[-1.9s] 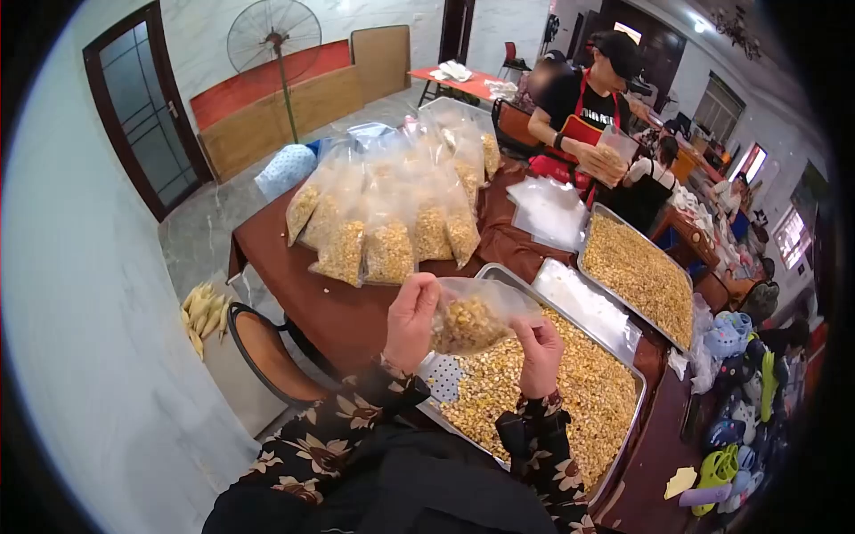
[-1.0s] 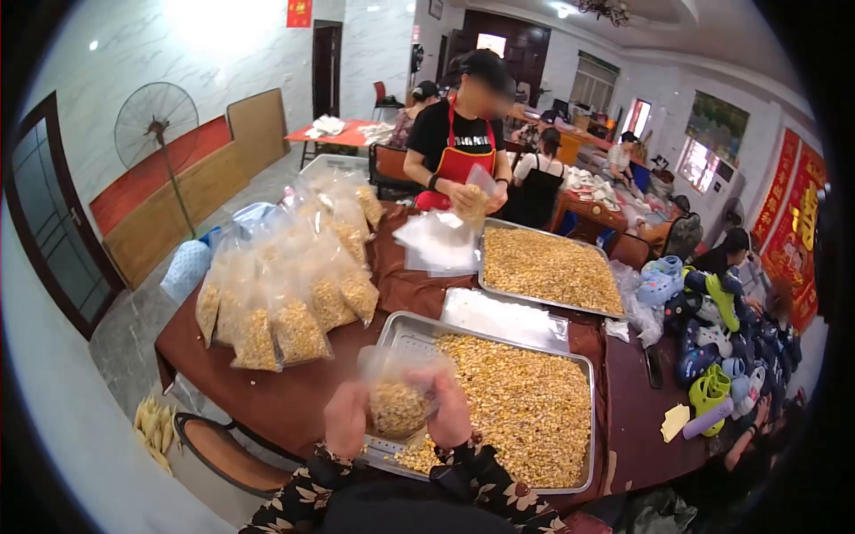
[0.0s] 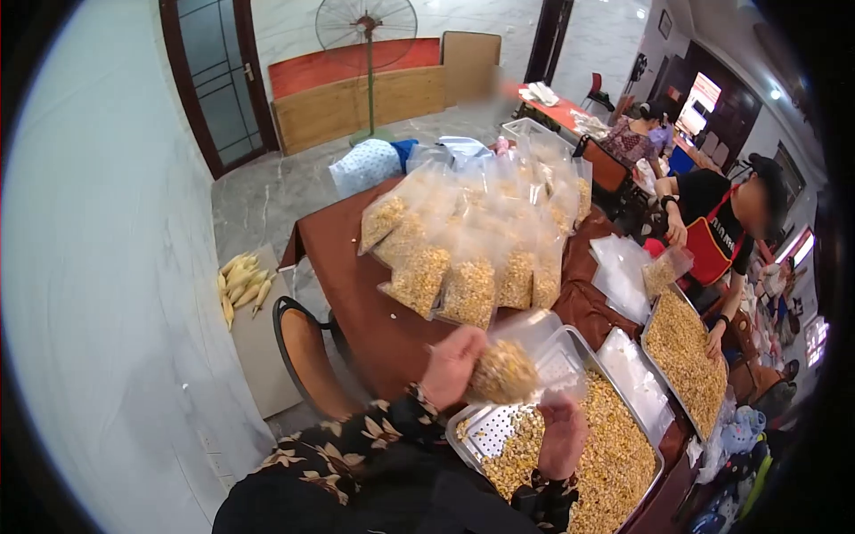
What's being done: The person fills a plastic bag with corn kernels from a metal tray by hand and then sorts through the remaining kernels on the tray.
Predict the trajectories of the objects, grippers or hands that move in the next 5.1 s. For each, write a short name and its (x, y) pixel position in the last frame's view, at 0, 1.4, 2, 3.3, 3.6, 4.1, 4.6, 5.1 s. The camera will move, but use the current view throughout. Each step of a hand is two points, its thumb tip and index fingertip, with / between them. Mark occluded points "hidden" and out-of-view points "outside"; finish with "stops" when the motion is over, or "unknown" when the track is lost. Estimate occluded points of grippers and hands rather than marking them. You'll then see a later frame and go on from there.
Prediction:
plastic bag filled with corn kernels: (514, 363) (388, 239) (407, 230) stops
left hand: (482, 341)/(482, 343) (362, 238)/(358, 234) (381, 220)/(376, 209) (629, 390)/(628, 378) (621, 390)/(622, 367) (620, 393)/(623, 375) (615, 387)/(629, 374) (615, 385)/(621, 374)
right hand: (582, 412)/(562, 394) (560, 468)/(548, 466) (567, 513)/(553, 518) (591, 528)/(586, 532) stops

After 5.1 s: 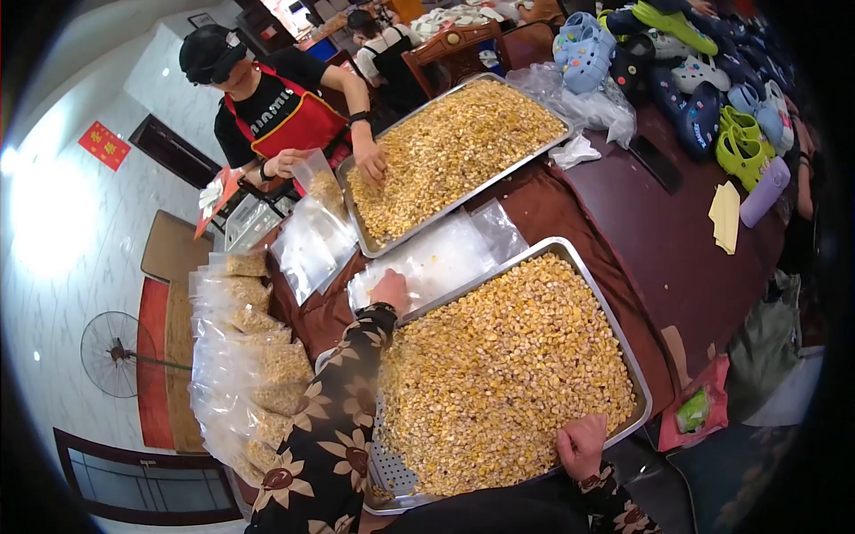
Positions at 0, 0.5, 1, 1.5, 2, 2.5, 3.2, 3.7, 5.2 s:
clear plastic zip bag: (425, 264) (425, 264) (425, 264) (424, 264) (430, 262) (433, 260) (424, 266) (432, 261) (348, 311)
left hand: (409, 306)/(401, 289) (408, 307)/(378, 263) (404, 300)/(386, 288) (398, 298)/(382, 262) (401, 303)/(377, 265) (406, 298)/(390, 276) (427, 293)/(415, 276) (421, 274)/(421, 276) (332, 353)/(319, 321)
right hand: (562, 432)/(567, 438) (561, 432)/(566, 437) (560, 433)/(565, 436) (560, 434)/(566, 437) (558, 433)/(564, 436) (560, 431)/(565, 436) (560, 432)/(565, 436) (560, 433)/(565, 437) (340, 324)/(355, 316)

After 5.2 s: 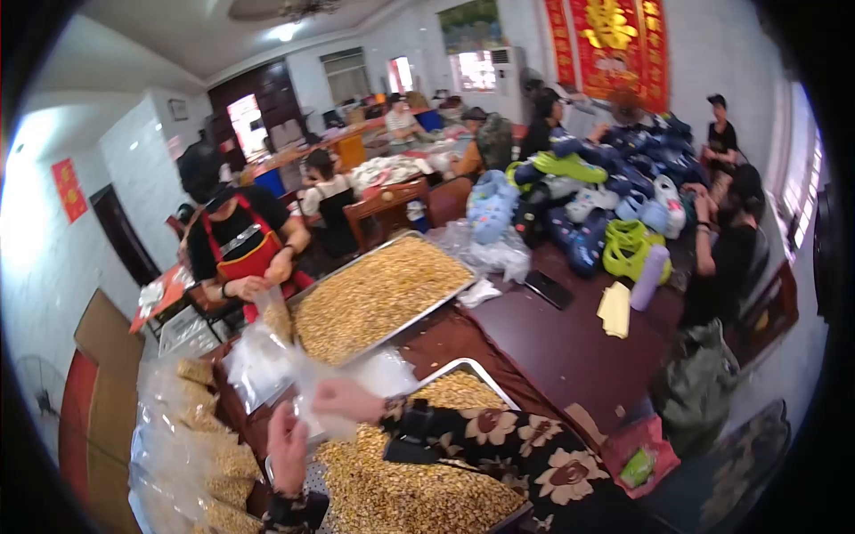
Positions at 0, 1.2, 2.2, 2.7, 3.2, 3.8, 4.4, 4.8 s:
clear plastic zip bag: (315, 396) outside outside outside outside outside stops
left hand: (302, 425)/(291, 405) outside outside outside outside outside outside outside
right hand: (309, 406)/(317, 404) outside (315, 479)/(308, 465) (336, 489)/(339, 473) (388, 494)/(385, 480) outside/(334, 526) (386, 502)/(380, 491) outside

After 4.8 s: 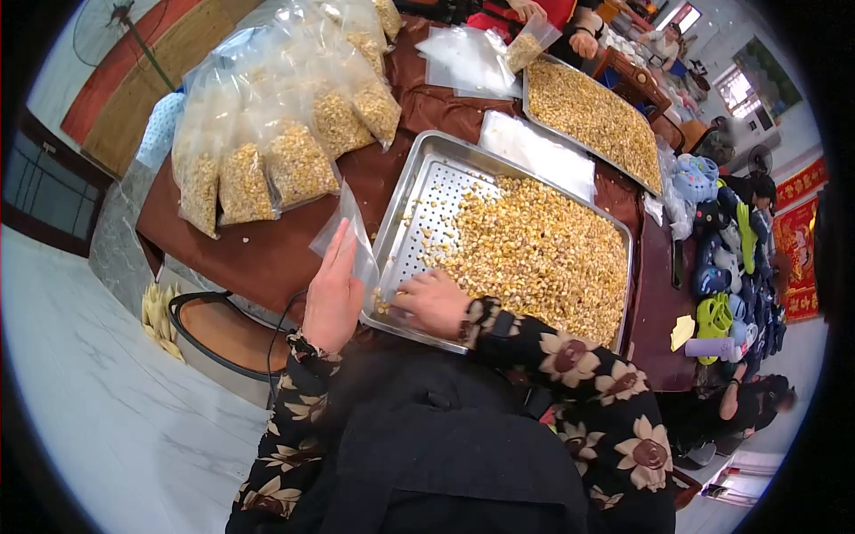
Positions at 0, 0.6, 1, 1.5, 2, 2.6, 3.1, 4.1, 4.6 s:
clear plastic zip bag: (345, 238) (342, 233) (380, 222) (405, 223) (437, 229) (455, 235) (474, 252) (465, 272) (485, 275)
left hand: (349, 278)/(354, 232) (342, 280)/(348, 233) (375, 275)/(392, 228) (396, 276)/(417, 231) (428, 286)/(454, 248) (459, 293)/(485, 251) (497, 294)/(517, 261) (501, 295)/(514, 251) (504, 293)/(517, 253)
right hand: (408, 320)/(401, 306) (460, 334)/(452, 328) (510, 324)/(506, 317) (529, 321)/(534, 297) (536, 353)/(522, 338) (581, 299)/(587, 280) (494, 299)/(498, 276) (508, 296)/(503, 274) (602, 242)/(612, 238)

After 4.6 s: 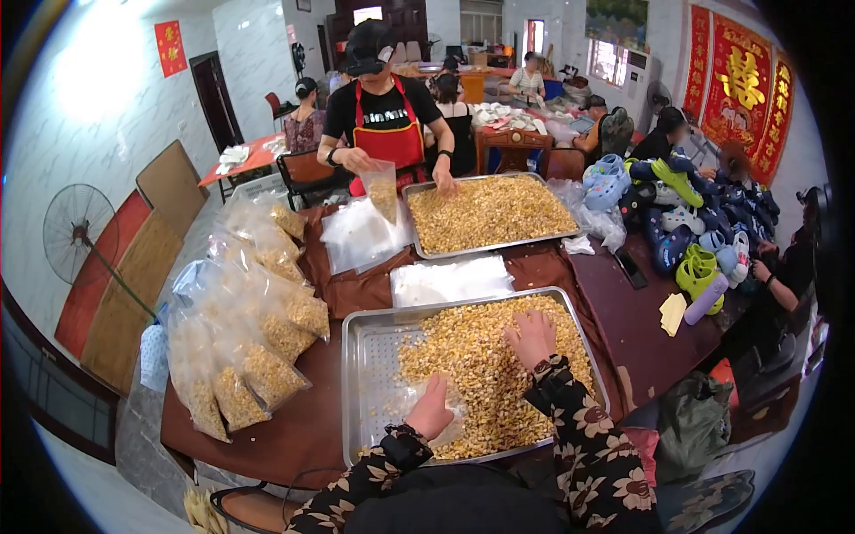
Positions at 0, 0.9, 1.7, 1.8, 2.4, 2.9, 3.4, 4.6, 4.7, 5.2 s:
left hand: (446, 411)/(443, 378) (446, 412)/(444, 379) (455, 412)/(457, 391) (452, 410)/(456, 388) (446, 412)/(451, 384) (452, 413)/(456, 381) (448, 413)/(442, 379) stops
right hand: (510, 328)/(519, 318) (512, 338)/(511, 345) (453, 378)/(447, 388) (455, 378)/(447, 386) (456, 375)/(449, 386) (456, 377)/(449, 389) (486, 357)/(492, 346) (447, 416)/(441, 408) (460, 397)/(456, 388) (528, 367)/(540, 351)

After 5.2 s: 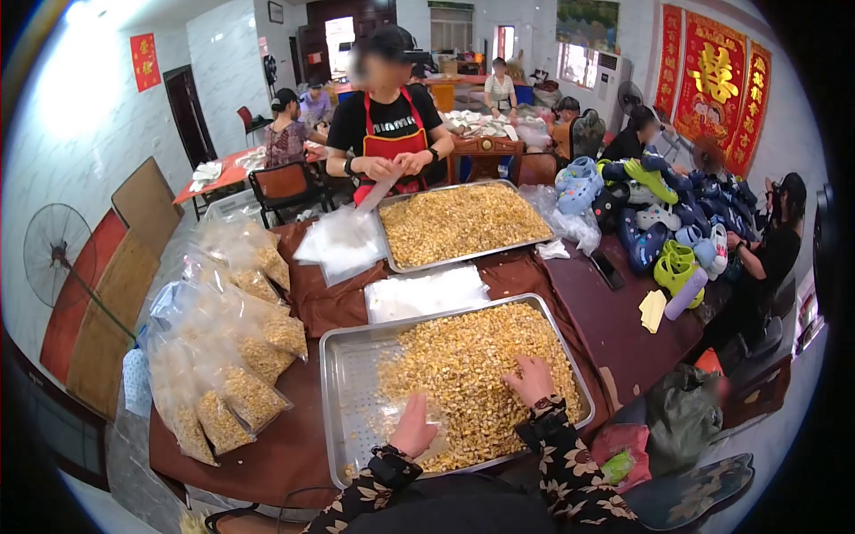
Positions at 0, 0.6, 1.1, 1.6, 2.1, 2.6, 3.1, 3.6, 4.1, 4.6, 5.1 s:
right hand: (508, 376)/(519, 359) (487, 371)/(483, 373) (423, 420)/(417, 415) (476, 376)/(488, 351) (495, 358)/(494, 356) (440, 411)/(432, 408) (508, 393)/(520, 362) (487, 380)/(484, 380) (452, 378)/(451, 352) (481, 365)/(479, 357) (436, 412)/(428, 401)

